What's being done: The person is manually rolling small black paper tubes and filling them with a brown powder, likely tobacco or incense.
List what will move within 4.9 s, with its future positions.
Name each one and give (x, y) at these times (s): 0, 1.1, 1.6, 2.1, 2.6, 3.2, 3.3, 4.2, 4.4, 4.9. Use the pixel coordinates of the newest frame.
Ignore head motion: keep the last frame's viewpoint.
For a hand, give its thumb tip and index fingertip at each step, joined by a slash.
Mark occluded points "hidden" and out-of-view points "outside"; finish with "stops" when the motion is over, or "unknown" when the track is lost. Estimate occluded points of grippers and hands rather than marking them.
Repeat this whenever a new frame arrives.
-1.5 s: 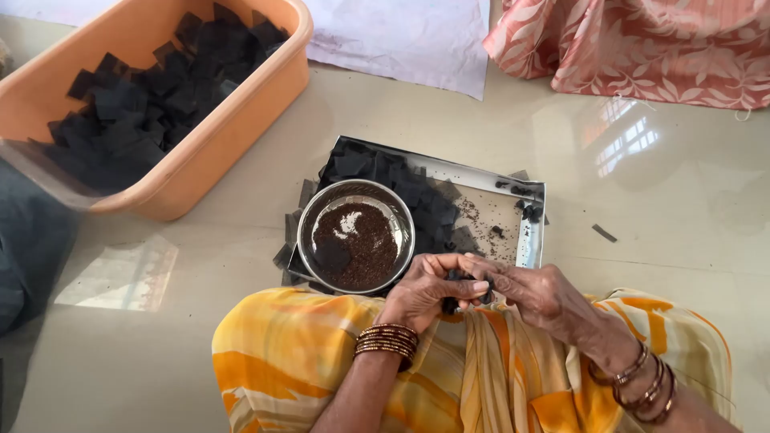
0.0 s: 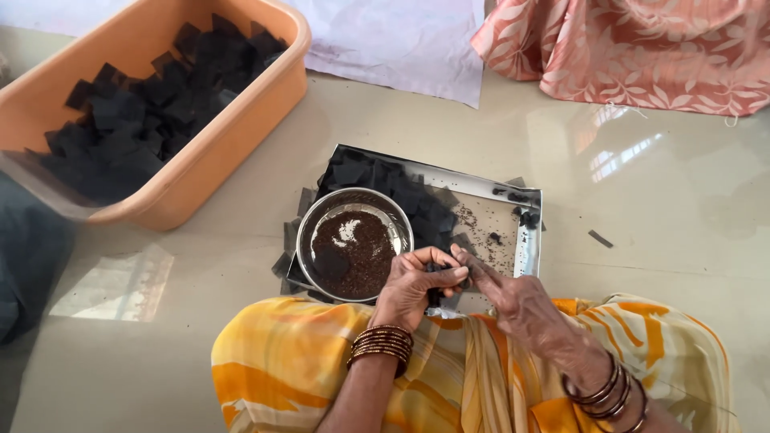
small black fabric pouch: (494, 238) (494, 238) (494, 238) (494, 245) (493, 253) (477, 266) (476, 265) hidden hidden hidden
left hand: (462, 272)/(454, 266) (461, 270)/(457, 270) (454, 269)/(449, 268) (473, 273)/(475, 273) (478, 278)/(473, 274) (474, 271)/(472, 266) (473, 271)/(470, 265) (466, 263)/(459, 262) (471, 273)/(463, 271) (457, 262)/(450, 262)
right hand: (500, 296)/(461, 247) (613, 244)/(617, 228) (627, 240)/(605, 244) (497, 244)/(493, 240) (506, 256)/(500, 245) (492, 269)/(487, 266) (489, 270)/(483, 268) (507, 264)/(493, 267) (510, 264)/(493, 271) (492, 264)/(480, 278)

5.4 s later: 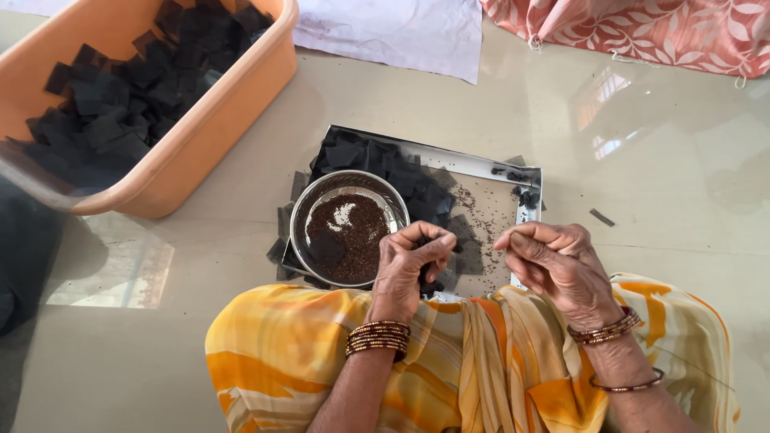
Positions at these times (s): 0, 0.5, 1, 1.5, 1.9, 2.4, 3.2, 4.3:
bunch of small black fabric pouches: (427, 274) (429, 272) (463, 280) (451, 274) (448, 280) (444, 282) (444, 288) (458, 280)
left hand: (452, 239)/(445, 243) (456, 245)/(450, 249) (493, 278)/(493, 276) (479, 265)/(477, 268) (476, 280)/(471, 275) (476, 279)/(464, 268) (471, 280)/(469, 275) (473, 259)/(470, 260)
right hand: (516, 237)/(499, 245) (513, 195)/(489, 208) (514, 243)/(500, 251) (524, 239)/(514, 240) (573, 242)/(558, 239) (513, 282)/(473, 252) (524, 297)/(475, 276) (511, 302)/(496, 274)

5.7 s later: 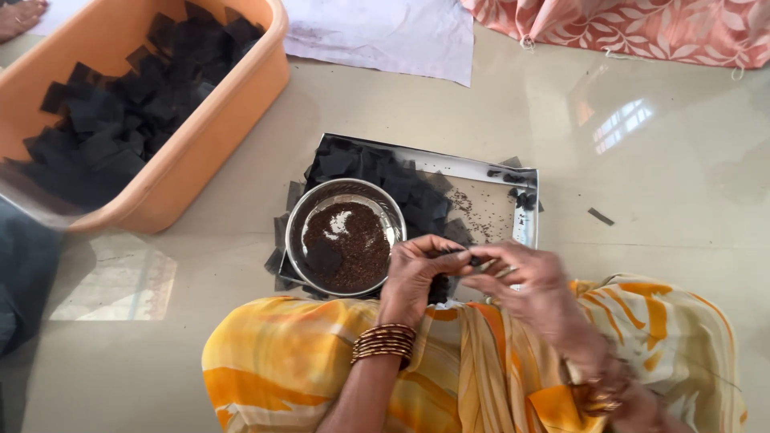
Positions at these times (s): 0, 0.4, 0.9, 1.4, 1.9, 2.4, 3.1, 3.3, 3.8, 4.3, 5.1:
bunch of small black fabric pouches: (443, 272) (419, 260) (378, 245) (419, 267) (435, 264) (436, 262) (447, 266) (442, 264) (439, 256) (447, 251) (442, 256)
small black fabric pouch: hidden hidden (496, 224) (483, 212) stops
small black fabric pouch: hidden hidden hidden hidden hidden hidden hidden hidden (497, 205) (474, 240) hidden
left hand: (464, 255)/(460, 250) (432, 231)/(430, 232) (373, 205)/(376, 201) (440, 243)/(437, 243) (462, 252)/(467, 246) (454, 240)/(456, 239) (478, 271)/(469, 264) (470, 258)/(465, 257) (462, 243)/(459, 240) (472, 249)/(469, 237) (465, 249)/(462, 247)
right hand: (479, 286)/(469, 259) (519, 248)/(514, 252) (498, 213)/(494, 225) (496, 247)/(482, 263) (522, 253)/(502, 261) (531, 257)/(516, 266) (488, 209)/(488, 210) (493, 206)/(494, 202) (505, 206)/(501, 199) (489, 242)/(485, 235) (477, 264)/(475, 247)

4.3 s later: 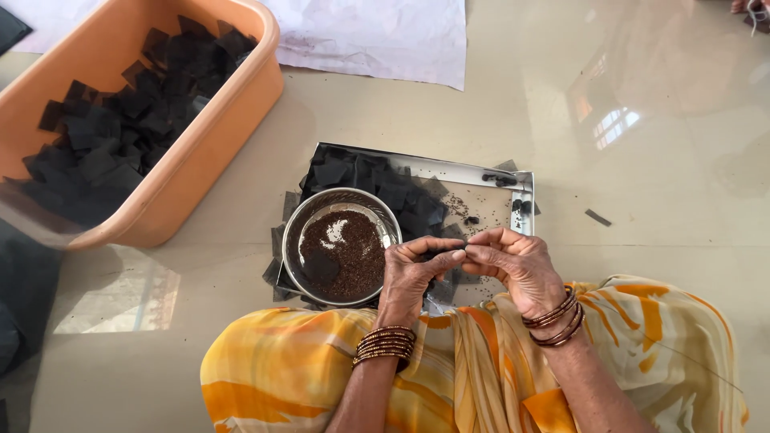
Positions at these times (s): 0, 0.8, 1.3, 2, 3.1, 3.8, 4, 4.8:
bunch of small black fabric pouches: (438, 259) (434, 263) (435, 264) (433, 268) (418, 266) (451, 284) (446, 283) (446, 278)
left hand: (462, 256)/(460, 244) (456, 256)/(453, 253) (460, 256)/(456, 255) (461, 267)/(457, 269) (439, 253)/(434, 251) (465, 276)/(465, 276) (471, 274)/(469, 271) (468, 269)/(463, 271)
right hand: (480, 248)/(476, 241) (467, 271)/(465, 253) (468, 276)/(468, 260) (484, 276)/(475, 283) (505, 216)/(490, 230) (495, 263)/(484, 265) (501, 233)/(492, 239) (475, 275)/(474, 273)

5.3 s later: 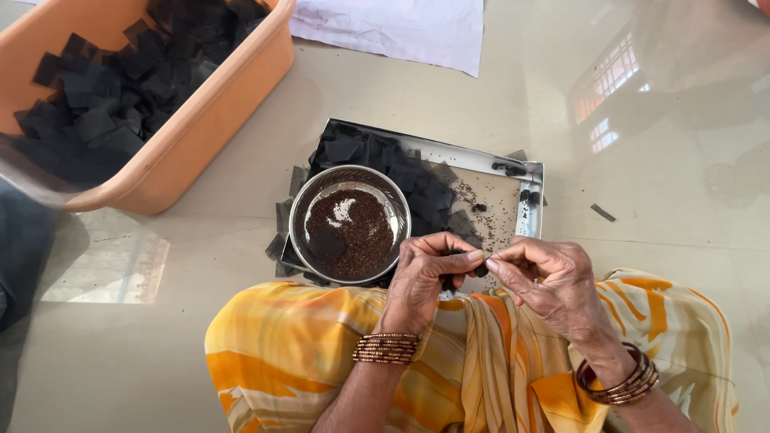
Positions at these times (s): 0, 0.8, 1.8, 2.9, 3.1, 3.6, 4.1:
bunch of small black fabric pouches: (457, 267) (468, 278) (460, 270) (448, 259) (437, 250) (466, 264) (469, 287)
left hand: (478, 256)/(473, 258) (486, 278)/(487, 270) (487, 276)/(479, 267) (467, 254)/(463, 248) (465, 248)/(460, 248) (487, 269)/(486, 266) (493, 286)/(494, 280)
right hand: (493, 266)/(492, 265) (560, 247)/(539, 254) (504, 285)/(496, 273) (549, 224)/(539, 227) (534, 234)/(524, 240) (489, 238)/(485, 246) (487, 238)/(483, 242)

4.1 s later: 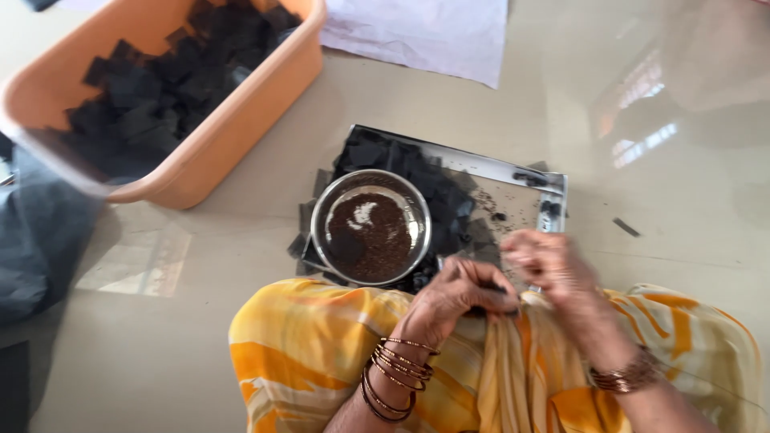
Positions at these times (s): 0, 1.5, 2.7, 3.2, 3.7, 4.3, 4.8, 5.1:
bunch of small black fabric pouches: (487, 301) (479, 275) (473, 263) (463, 265) (478, 271) (472, 267) (478, 277) (482, 277)
left hand: (513, 302)/(514, 295) (485, 264)/(490, 258) (493, 268)/(492, 252) (479, 256)/(477, 251) (500, 268)/(497, 262) (494, 265)/(486, 256) (494, 281)/(489, 269) (497, 280)/(495, 264)
right hand: (507, 252)/(502, 256) (530, 297)/(513, 272) (635, 249)/(616, 241) (513, 296)/(502, 273) (593, 220)/(584, 196) (520, 283)/(497, 251) (514, 285)/(502, 267) (510, 287)/(505, 280)

